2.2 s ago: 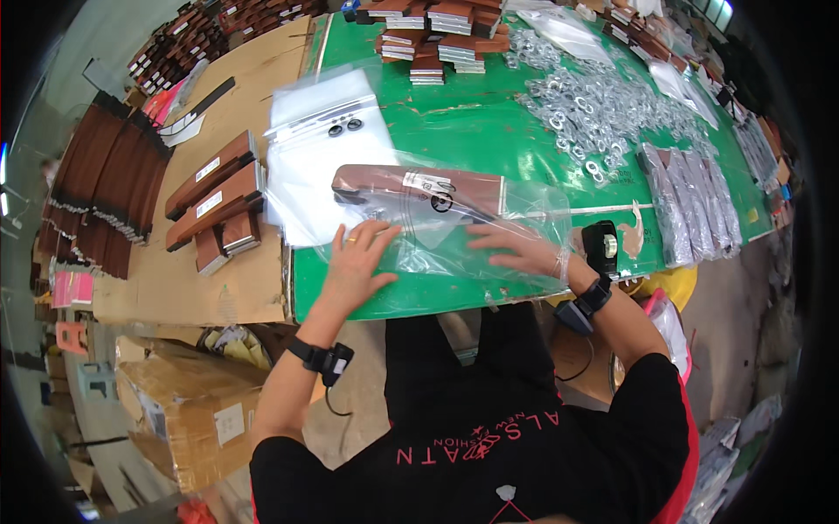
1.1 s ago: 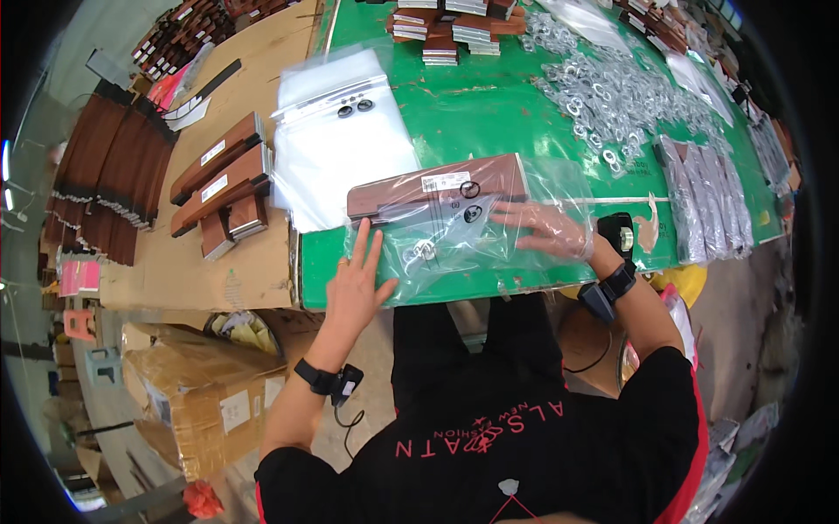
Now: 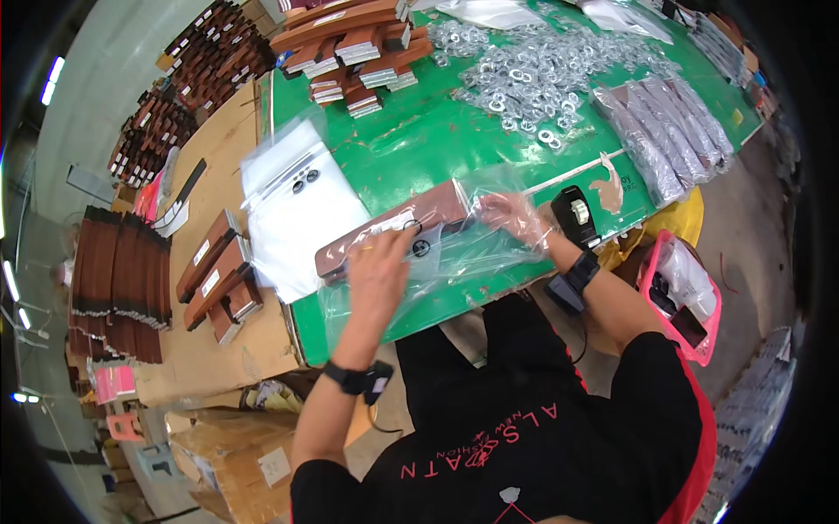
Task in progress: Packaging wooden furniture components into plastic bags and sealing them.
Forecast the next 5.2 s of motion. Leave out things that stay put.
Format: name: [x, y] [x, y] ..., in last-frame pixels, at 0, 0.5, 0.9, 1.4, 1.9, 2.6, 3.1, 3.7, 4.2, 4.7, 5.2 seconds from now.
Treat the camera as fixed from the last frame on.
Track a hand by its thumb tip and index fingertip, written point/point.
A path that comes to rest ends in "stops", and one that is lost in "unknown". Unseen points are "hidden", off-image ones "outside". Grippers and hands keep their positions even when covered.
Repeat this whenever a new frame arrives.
clear plastic bag: [433, 249] [409, 264] [406, 265] [431, 252] [425, 250] [423, 249] [432, 250] [388, 264] [395, 264] [401, 262] [403, 247]
brown wooden furniture legs set: [393, 232] [382, 241] [378, 242] [381, 238] [382, 239] [383, 240] [379, 243] [380, 249] [375, 249] [369, 249] [372, 238]
left hand: [402, 270]/[405, 238] [455, 232]/[467, 206] [449, 229]/[464, 199] [470, 240]/[467, 197] [474, 238]/[472, 197] [479, 225]/[473, 191] [461, 208]/[454, 200] [379, 171]/[401, 155] [402, 200]/[417, 197] [412, 214]/[408, 198] [418, 215]/[411, 195]
right hand: [483, 219]/[475, 207] [482, 225]/[469, 210] [515, 223]/[511, 206] [562, 198]/[557, 188] [492, 156]/[492, 152] [498, 166]/[502, 164] [492, 163]/[497, 164] [413, 215]/[419, 209] [402, 241]/[403, 221] [451, 273]/[462, 228] [481, 252]/[474, 224]

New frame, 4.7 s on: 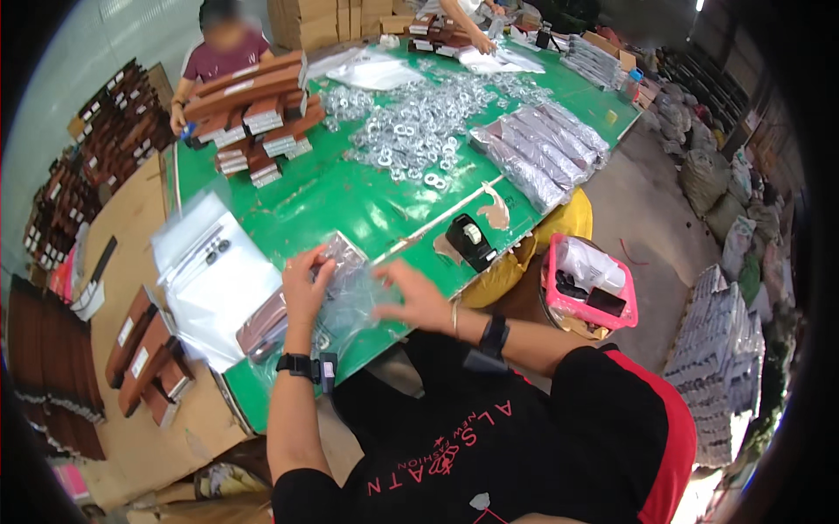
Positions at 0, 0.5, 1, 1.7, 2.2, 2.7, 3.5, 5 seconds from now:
clear plastic bag: [328, 308] [326, 296] [334, 303] [330, 315] [328, 317] [322, 324] [312, 316] [318, 322]
brown wooden furniture legs set: [295, 301] [295, 291] [300, 293] [303, 300] [313, 315] [313, 310] [312, 317] [321, 325]
left hand: [330, 262]/[325, 249] [335, 264]/[326, 246] [339, 267]/[335, 237] [333, 282]/[336, 254] [351, 293]/[349, 277] [335, 399]/[296, 364] [235, 374]/[246, 360] [257, 360]/[253, 354]
right hand: [378, 308]/[380, 266] [399, 288]/[389, 262] [422, 282]/[408, 254] [386, 295]/[368, 292] [357, 263]/[352, 254] [359, 261]/[352, 253] [359, 260]/[357, 254] [358, 270]/[354, 271]

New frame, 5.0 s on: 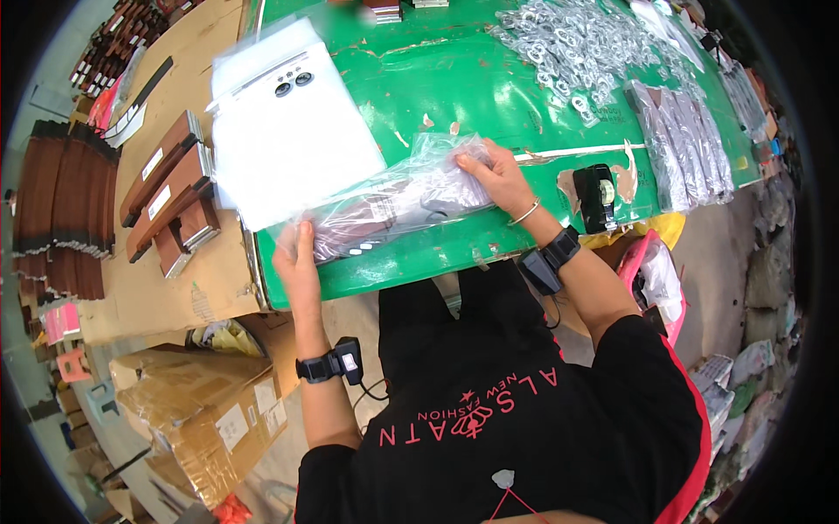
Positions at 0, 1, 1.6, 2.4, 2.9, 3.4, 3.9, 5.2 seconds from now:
clear plastic bag: [391, 203] [396, 203] [382, 199] [384, 193] [403, 172] [425, 157] stops
brown wooden furniture legs set: [393, 208] [395, 206] [382, 200] [384, 191] [400, 174] hidden hidden hidden
left hand: [302, 226]/[299, 216] [430, 165]/[424, 171] [424, 150]/[411, 159] [459, 179]/[443, 152] [413, 165]/[409, 157] [434, 171]/[421, 167] [431, 172]/[420, 166] [419, 163]/[409, 164]
right hand: [461, 162]/[454, 160] [455, 170]/[454, 153] [443, 151]/[445, 146] [470, 158]/[471, 148] [442, 155]/[444, 150] [440, 156]/[442, 149] [441, 154]/[440, 149] [436, 146]/[435, 149]

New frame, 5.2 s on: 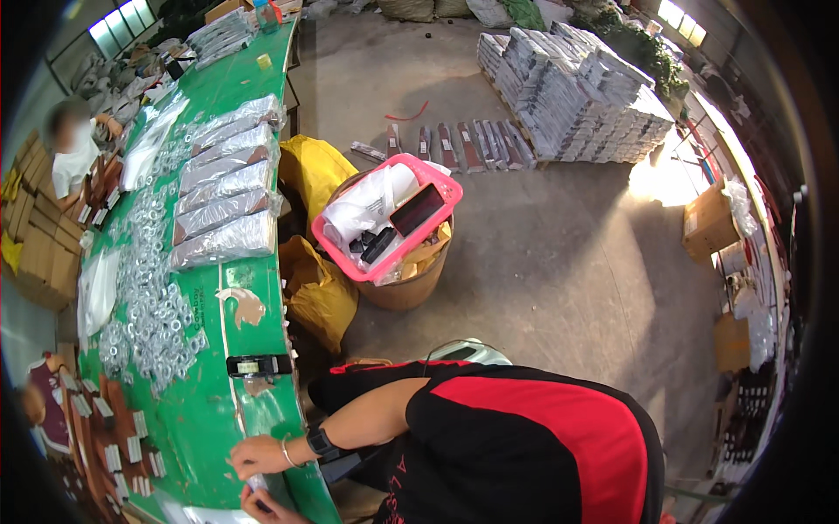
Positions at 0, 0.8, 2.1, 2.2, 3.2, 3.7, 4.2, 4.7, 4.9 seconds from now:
clear plastic bag: [258, 487] [259, 486] [285, 515] [283, 513] [281, 458] [278, 457] [286, 456] stops
brown wooden furniture legs set: hidden hidden [283, 514] [281, 512] [281, 458] [278, 457] [286, 456] [291, 460] [294, 458]
strip of clear tape: hidden hidden hidden hidden hidden [301, 348] [290, 350] [275, 369] [273, 382]
left hand: [258, 493]/[261, 495] [256, 490]/[252, 490] [271, 480]/[262, 471] [271, 481]/[262, 473] [276, 404]/[260, 404] [271, 404]/[257, 403] [286, 406]/[271, 401] [293, 405]/[279, 397] [294, 404]/[284, 392]
right hand: [245, 479]/[249, 475] [242, 474]/[240, 478] [249, 457]/[245, 456] [257, 464]/[252, 462] [268, 360]/[258, 337] [310, 345]/[301, 338] [296, 350]/[301, 352] [281, 367]/[286, 367] [271, 380]/[281, 377]

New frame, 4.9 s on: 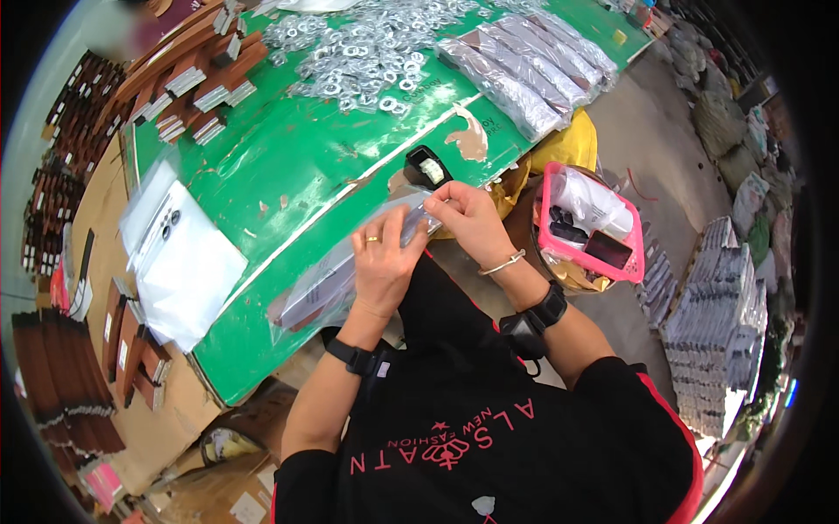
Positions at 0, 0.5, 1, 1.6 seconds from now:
clear plastic bag: [347, 266] [351, 269] [326, 271] [317, 263]
brown wooden furniture legs set: [347, 269] [351, 272] [326, 271] [317, 263]
strip of clear tape: [425, 206] [423, 219] [397, 236] [378, 226]
left hand: [411, 238]/[421, 222] [420, 239]/[420, 227] [387, 244]/[378, 227] [372, 231]/[356, 216]
right hand: [428, 203]/[432, 211] [428, 216]/[438, 213] [402, 237]/[412, 229] [386, 229]/[403, 223]

